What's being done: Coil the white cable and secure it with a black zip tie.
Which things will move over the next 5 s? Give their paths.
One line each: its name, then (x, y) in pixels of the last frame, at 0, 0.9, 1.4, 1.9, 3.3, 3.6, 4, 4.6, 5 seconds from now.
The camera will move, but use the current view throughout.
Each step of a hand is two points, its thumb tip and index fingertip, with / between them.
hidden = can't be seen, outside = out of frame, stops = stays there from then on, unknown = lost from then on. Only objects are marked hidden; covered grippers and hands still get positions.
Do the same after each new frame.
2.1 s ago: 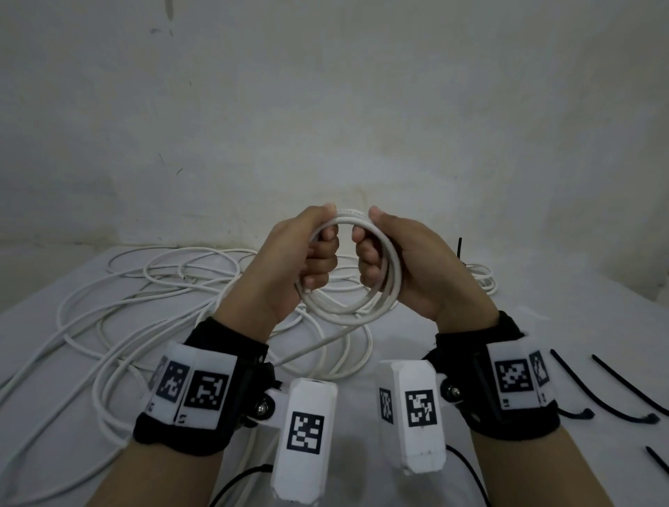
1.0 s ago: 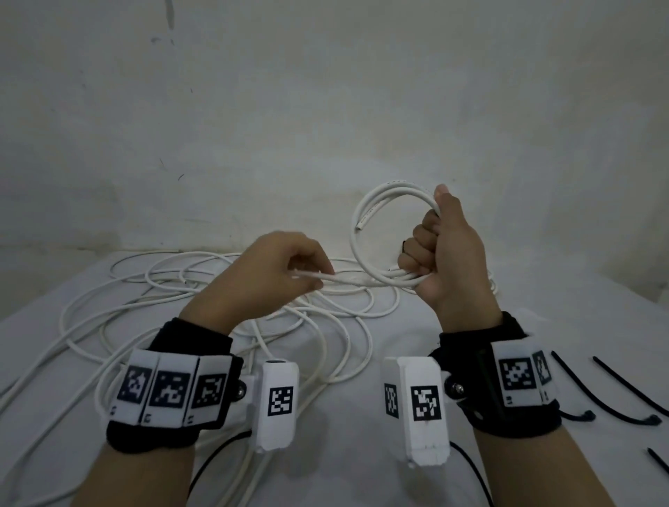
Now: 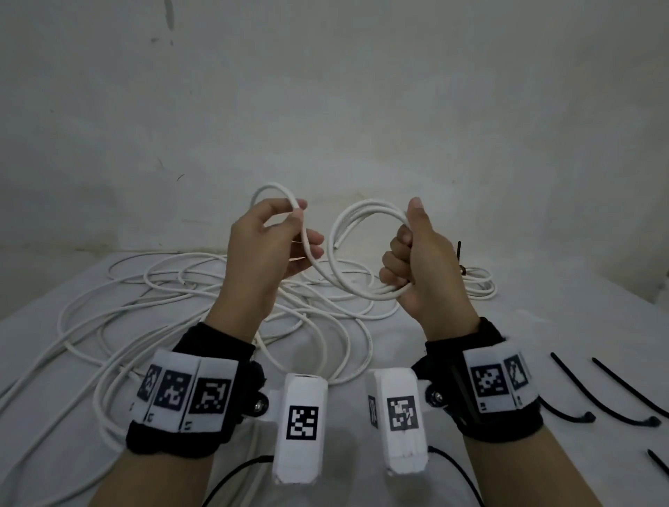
white cable: (368, 249) (339, 265) (336, 266) (313, 293) (346, 260) (342, 258) (322, 276) (340, 275) (334, 258)
left hand: (295, 207)/(307, 202) (326, 197)/(337, 219) (314, 197)/(343, 218) (316, 219)/(305, 257) (327, 231)/(331, 244) (335, 217)/(348, 239) (308, 197)/(301, 242) (340, 215)/(322, 244) (312, 189)/(307, 226)
right hand: (414, 200)/(415, 240) (361, 200)/(353, 241) (346, 218)/(341, 220) (315, 247)/(315, 204) (358, 207)/(377, 210) (355, 210)/(360, 203) (328, 224)/(343, 226) (349, 212)/(351, 225) (372, 202)/(368, 229)

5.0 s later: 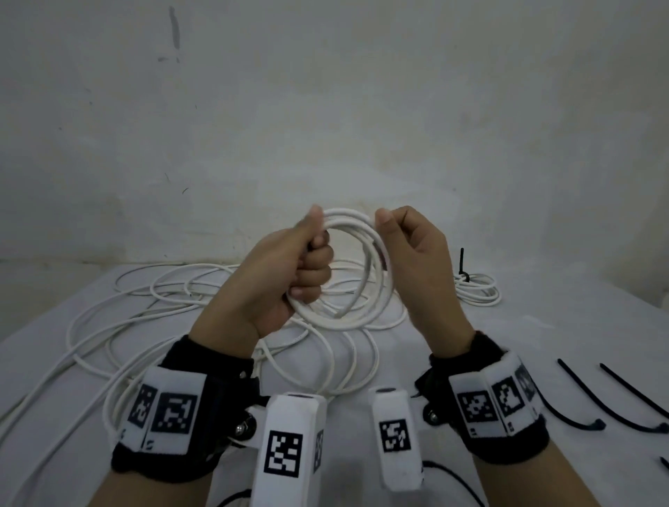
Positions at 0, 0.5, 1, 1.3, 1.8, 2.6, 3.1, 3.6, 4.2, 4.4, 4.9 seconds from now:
white cable: (341, 269) (249, 220) (245, 232) (305, 274) (323, 277) (342, 261) (344, 259) (331, 265) (328, 269) (318, 271) (229, 219)
left hand: (318, 202)/(315, 239) (191, 163)/(199, 199) (233, 179)/(238, 211) (311, 226)/(309, 254) (312, 184)/(320, 255) (328, 222)/(318, 234) (328, 221)/(338, 240) (308, 203)/(336, 248) (319, 215)/(322, 243) (301, 218)/(305, 240) (180, 184)/(188, 203)
right hand: (377, 213)/(374, 240) (375, 250)/(381, 250) (291, 309)/(271, 307) (296, 276)/(314, 261) (345, 225)/(327, 219) (364, 220)/(354, 216) (367, 210)/(355, 210) (344, 215)/(348, 247) (349, 211)/(340, 238) (342, 213)/(327, 241) (311, 288)/(292, 256)

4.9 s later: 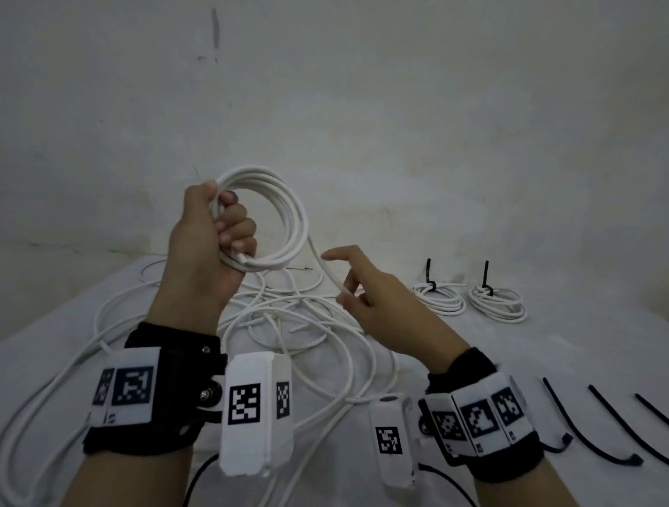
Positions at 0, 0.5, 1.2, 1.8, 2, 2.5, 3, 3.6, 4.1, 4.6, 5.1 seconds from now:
white cable: (261, 218) (306, 243) (353, 282) (334, 288) (311, 265) (300, 245) (275, 221) (280, 233) (319, 252) (362, 317) (362, 313)
left hand: (216, 181)/(224, 201) (296, 200)/(302, 228) (343, 227)/(340, 259) (350, 240)/(339, 255) (317, 208)/(304, 234) (290, 188)/(285, 217) (232, 165)/(238, 201) (264, 168)/(277, 214) (323, 201)/(325, 236) (368, 257)/(352, 287) (372, 291)/(345, 282)
right hand: (338, 293)/(320, 260) (329, 293)/(312, 291) (352, 254)/(373, 255) (377, 252)/(377, 252) (378, 281)/(377, 283) (414, 248)/(411, 251) (407, 243)/(402, 228) (331, 295)/(317, 297) (314, 311)/(318, 293) (348, 273)/(368, 270) (385, 236)/(374, 228)

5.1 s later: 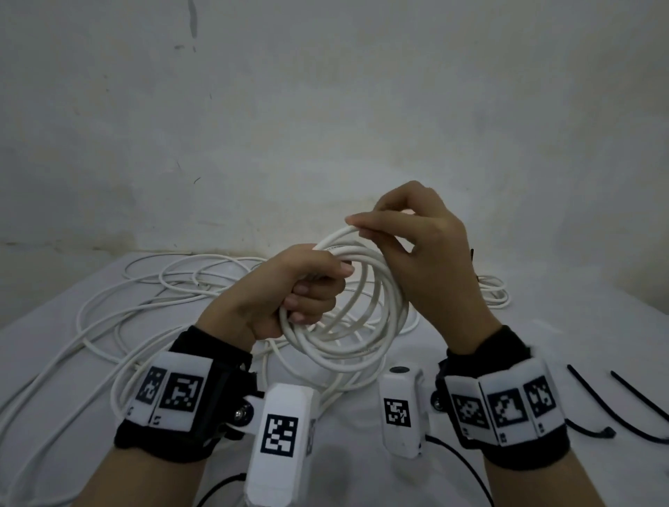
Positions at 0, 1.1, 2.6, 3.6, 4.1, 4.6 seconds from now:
white cable: (344, 299) (332, 285) (321, 265) (316, 255) (322, 263) (324, 256)
left hand: (352, 277)/(326, 269) (353, 249)/(345, 260) (311, 197)/(320, 228) (296, 194)/(317, 221) (314, 217)/(321, 237) (308, 208)/(327, 215)
right hand: (366, 223)/(354, 216) (335, 264)/(335, 254) (339, 243)/(339, 208) (335, 237)/(345, 217) (351, 231)/(357, 234) (334, 249)/(350, 220)

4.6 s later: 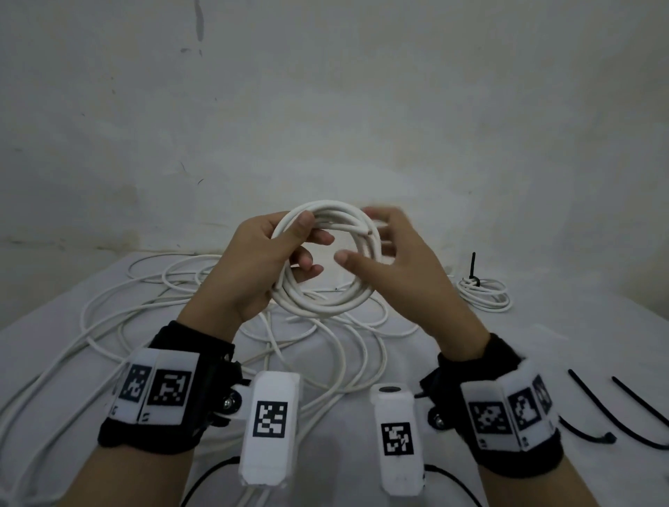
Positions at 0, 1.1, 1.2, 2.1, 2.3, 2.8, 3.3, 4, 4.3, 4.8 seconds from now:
white cable: (326, 259) (359, 239) (359, 236) (365, 224) (357, 228) (380, 242) (348, 251) (362, 242) (348, 259) (352, 258)
left hand: (312, 211)/(330, 218) (338, 298)/(346, 272) (336, 283)/(341, 263) (324, 254)/(330, 225) (332, 261)/(334, 220) (320, 236)/(352, 233) (313, 240)/(331, 225) (319, 232)/(330, 216) (302, 200)/(334, 226) (308, 204)/(329, 228)
right hand: (337, 252)/(353, 223) (390, 226)/(379, 225) (390, 225)/(382, 211) (398, 226)/(396, 185) (394, 234)/(394, 185) (418, 239)/(422, 196) (383, 245)/(372, 203) (396, 237)/(391, 192) (384, 246)/(376, 204) (371, 227)/(385, 232)

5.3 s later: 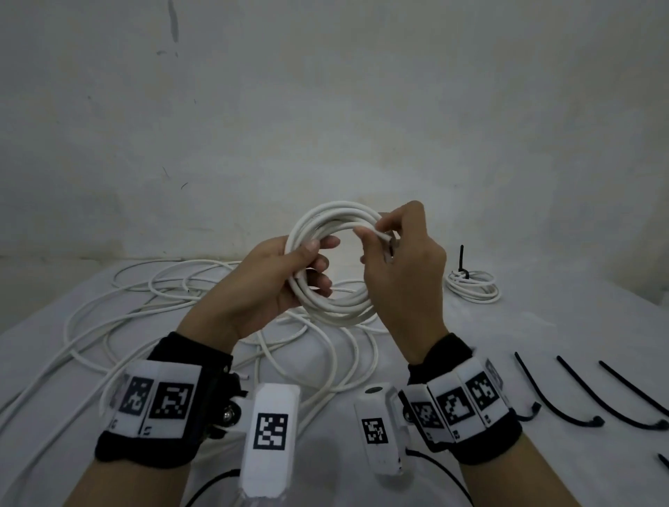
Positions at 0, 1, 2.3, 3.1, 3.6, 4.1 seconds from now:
white cable: (339, 263) (390, 391) (380, 367) (388, 351) (381, 358) (385, 382)
black zip tie: (526, 417) (526, 417) (526, 417) (526, 417) (526, 417) (475, 387)
left hand: (321, 243)/(341, 243) (363, 361)/(371, 347) (346, 346)/(379, 314) (372, 329)/(361, 290) (353, 334)/(362, 302) (361, 348)/(372, 325)
right hand: (358, 222)/(378, 229) (393, 339)/(380, 342) (401, 355)/(380, 315) (416, 327)/(403, 295) (442, 318)/(436, 320) (480, 394)/(494, 398)

